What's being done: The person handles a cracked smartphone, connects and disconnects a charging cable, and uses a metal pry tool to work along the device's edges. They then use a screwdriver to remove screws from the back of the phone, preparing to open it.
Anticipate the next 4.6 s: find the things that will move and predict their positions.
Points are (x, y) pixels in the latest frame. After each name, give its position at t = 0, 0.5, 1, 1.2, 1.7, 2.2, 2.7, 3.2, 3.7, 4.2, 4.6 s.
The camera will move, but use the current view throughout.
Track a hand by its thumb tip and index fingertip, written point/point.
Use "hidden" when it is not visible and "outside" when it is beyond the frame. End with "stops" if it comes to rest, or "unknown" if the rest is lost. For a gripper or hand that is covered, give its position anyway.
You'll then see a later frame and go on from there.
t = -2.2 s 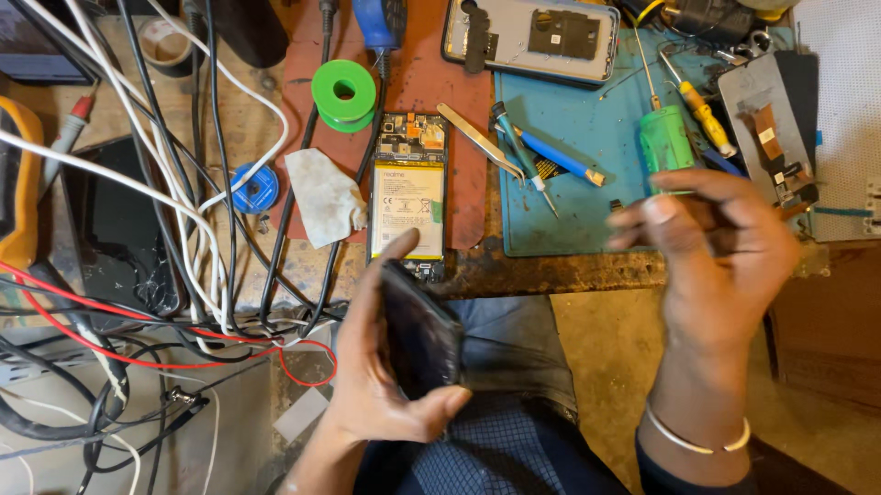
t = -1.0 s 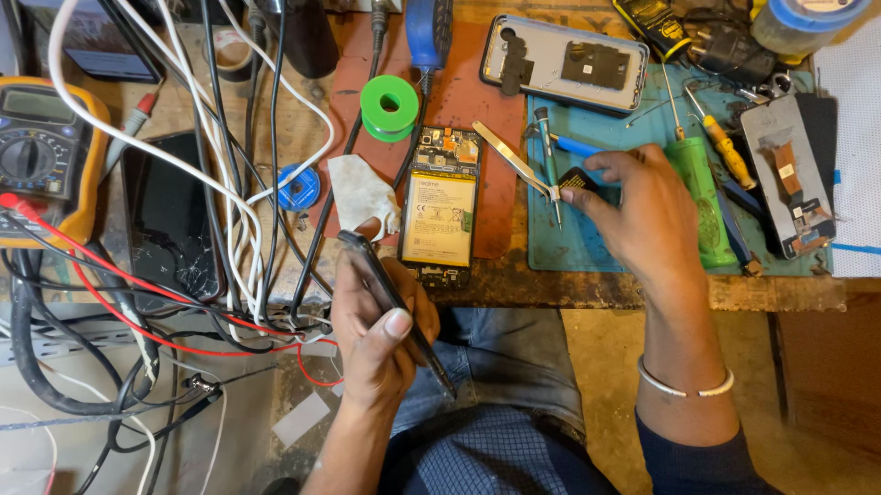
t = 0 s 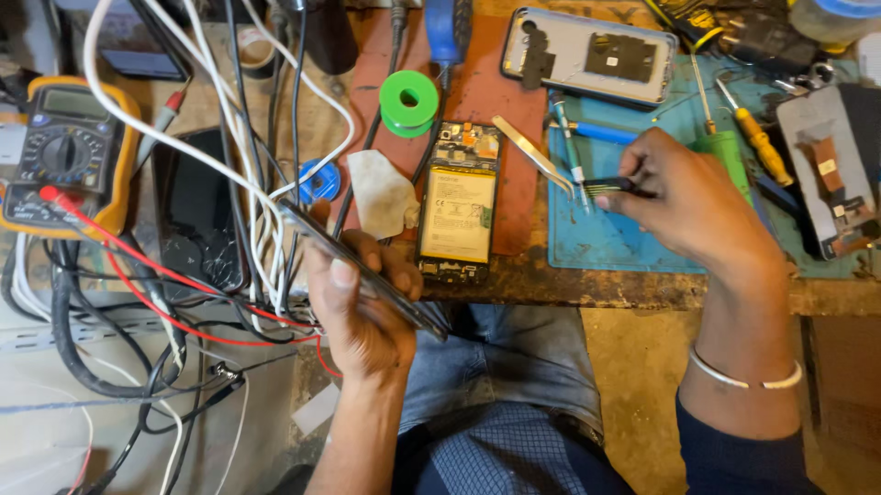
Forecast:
black smartphone with cracked screen: (363, 271) (405, 256) (411, 258) (403, 260) (429, 272) (467, 310) (484, 321) (487, 338) (501, 353) (500, 341) (498, 302)
black triangular opening pick: (608, 186) (528, 264) (483, 257) (484, 254) (486, 253) (523, 294) (522, 327) (520, 337) (511, 358) (570, 274) (603, 227)
left hand: (339, 270)/(332, 220) (405, 251)/(373, 221) (427, 254)/(379, 219) (428, 256)/(385, 227) (358, 306)/(413, 219) (399, 355)/(471, 264) (417, 369)/(506, 280) (439, 333)/(527, 290) (482, 349)/(548, 295) (493, 314)/(523, 275) (469, 329)/(480, 247)
right hand: (606, 199)/(631, 168) (523, 273)/(533, 241) (494, 271)/(505, 245) (495, 274)/(511, 247) (495, 266)/(510, 250) (543, 291)/(558, 276) (566, 361)/(540, 318) (531, 325)/(535, 327) (536, 361)/(526, 341) (547, 292)/(542, 268) (600, 233)/(593, 217)

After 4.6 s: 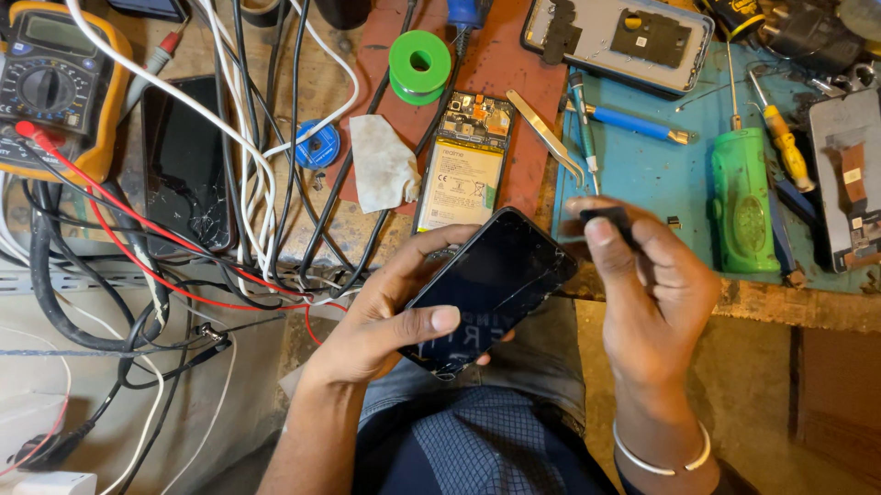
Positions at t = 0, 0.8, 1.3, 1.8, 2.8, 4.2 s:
black smartphone with cracked screen: (485, 293) (484, 320) (494, 328) (514, 268) (480, 250) (442, 228)
black triangular opening pick: (606, 223) (601, 150) stops
left hand: (450, 320)/(473, 232) (454, 345)/(470, 277) (466, 353)/(491, 280) (467, 263)/(424, 170) (532, 277)/(423, 144) (486, 261)/(370, 122)
right hand: (601, 229)/(596, 211) (586, 325)/(571, 271) (593, 335)/(571, 264) (622, 275)/(621, 251) (524, 350)/(544, 291) (546, 330)/(549, 267)

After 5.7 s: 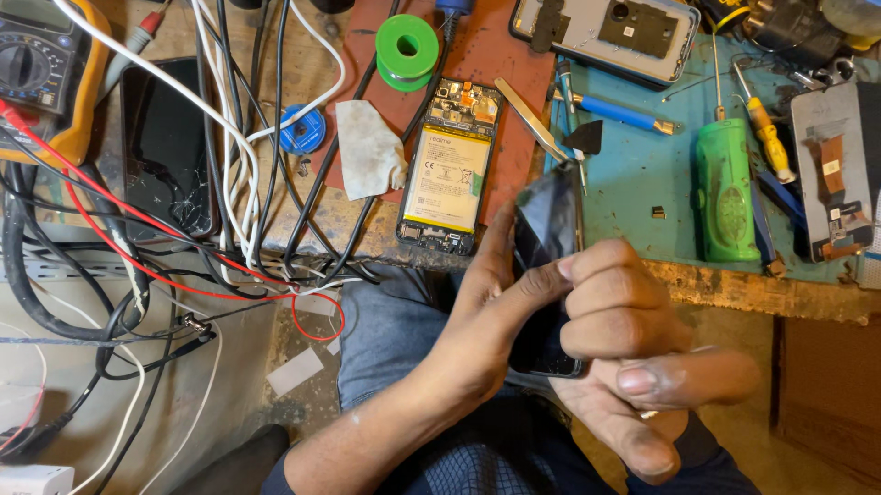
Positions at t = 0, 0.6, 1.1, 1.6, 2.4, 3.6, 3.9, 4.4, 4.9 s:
black smartphone with cracked screen: (548, 272) (598, 346) (593, 345) (592, 341) (455, 223) (532, 280) (498, 373) (477, 420) (451, 419)
left hand: (563, 263)/(526, 197) (561, 433)/(618, 224) (567, 436)/(583, 219) (581, 446)/(575, 234) (445, 204)/(398, 141) (488, 244)/(503, 192) (444, 322)/(455, 293) (403, 397)/(418, 381) (402, 423)/(404, 410)
right hand: (671, 482)/(654, 371) outside/(729, 267) outside/(726, 299) outside/(753, 283) (488, 313)/(517, 251) (543, 237)/(568, 165) (498, 333)/(518, 263) (467, 407)/(469, 332) (439, 453)/(445, 338)

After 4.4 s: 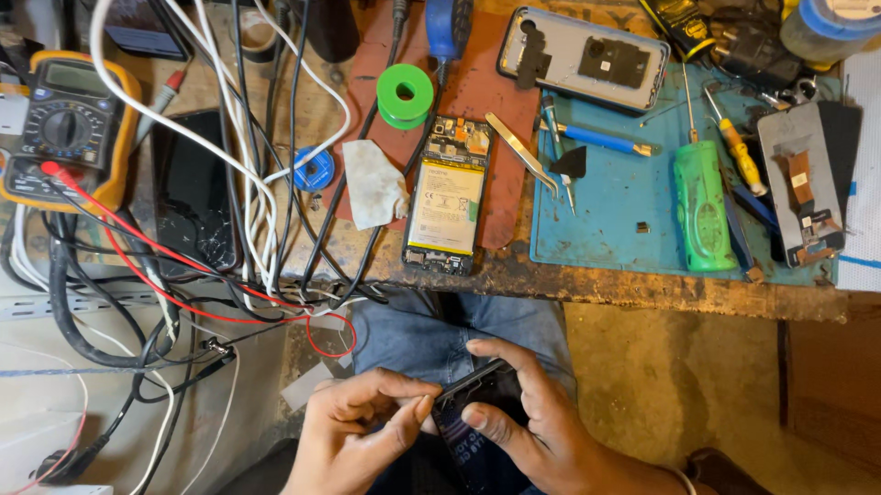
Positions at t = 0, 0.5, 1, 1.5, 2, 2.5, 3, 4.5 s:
black smartphone with cracked screen: (485, 426) (461, 427) (430, 451) (433, 460) (450, 306) (418, 234) (396, 226) (368, 298)
left hand: (419, 408)/(431, 394) (419, 432)/(420, 420) (382, 451)/(415, 413) (367, 448)/(381, 411) (459, 381)/(407, 255) (439, 270)/(393, 179) (431, 265)/(360, 176) (373, 314)/(359, 255)
right hand: (475, 415)/(474, 348) (453, 457)/(453, 355) (455, 493)/(444, 405) (463, 491)/(458, 431) (476, 306)/(468, 248) (485, 281)/(483, 222) (464, 325)/(472, 268) (572, 239)/(581, 220)

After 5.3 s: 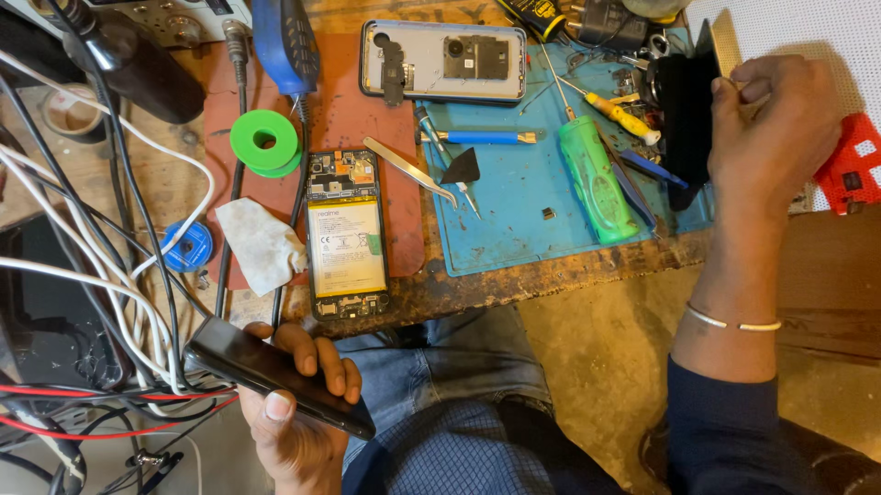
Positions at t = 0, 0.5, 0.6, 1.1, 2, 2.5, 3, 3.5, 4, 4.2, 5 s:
black smartphone with cracked screen: (281, 377) (302, 370) (321, 370) (350, 366) (342, 375) (346, 374) (348, 375) (367, 385) (364, 395) (355, 400) (369, 375)
thin flat metal pry tool: hidden hidden hidden (660, 184) (523, 369) (500, 401) (487, 408) (473, 444) (531, 372) (542, 367) (539, 346)
grey phone display panel with orange flex cable: (720, 62) (658, 134) stops
left hand: (280, 402)/(266, 325) (306, 391)/(284, 318) (325, 384)/(300, 322) (353, 384)/(380, 323) (233, 433)/(321, 329) (243, 438)/(312, 326) (241, 440)/(322, 324) (290, 460)/(357, 333) (292, 471)/(365, 340) (271, 465)/(366, 348) (271, 401)/(380, 324)
right hand: (720, 99)/(740, 97) (616, 150)/(622, 137) (615, 153)/(619, 136) (671, 185)/(668, 170) (504, 360)/(555, 341) (508, 412)/(547, 399) (492, 420)/(522, 409) (451, 401)/(443, 397) (446, 373)/(451, 360) (455, 383)/(458, 367) (444, 366)/(440, 340)

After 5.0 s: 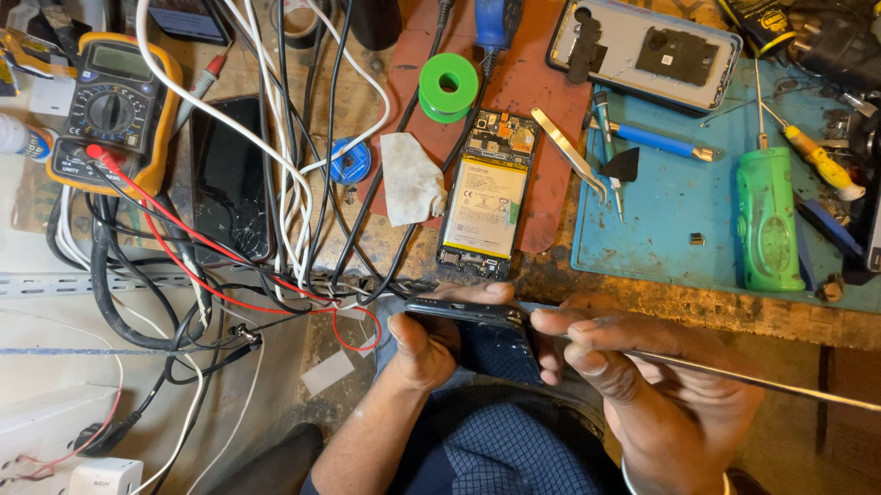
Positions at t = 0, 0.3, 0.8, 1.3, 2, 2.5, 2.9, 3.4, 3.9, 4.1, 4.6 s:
black smartphone with cracked screen: (482, 337) (490, 309) (491, 301) (489, 356) (504, 419) (501, 451) (488, 451) (466, 385) (471, 384) (487, 391) (507, 399)
thin flat metal pry tool: (709, 370) (682, 402) (584, 424) (549, 471) outside outside outside (485, 466) (684, 283) (701, 224) (701, 224)
left hand: (392, 327)/(501, 294) (490, 316)/(485, 256) (532, 342)/(469, 217) (499, 397)/(499, 277) (492, 456)/(525, 338) (482, 481)/(544, 392) (473, 477)/(513, 380) (493, 426)/(458, 330) (502, 420)/(463, 320) (511, 423)/(487, 327) (509, 430)/(512, 326)
right hand: (585, 354)/(589, 328) (576, 341)/(590, 323) (580, 333)/(577, 269) (544, 397)/(532, 336) (540, 402)/(529, 360) (543, 434)/(533, 412) (537, 419)/(522, 395) outside/(476, 460) (702, 265)/(682, 250) (709, 254)/(729, 217) (542, 392)/(529, 350)

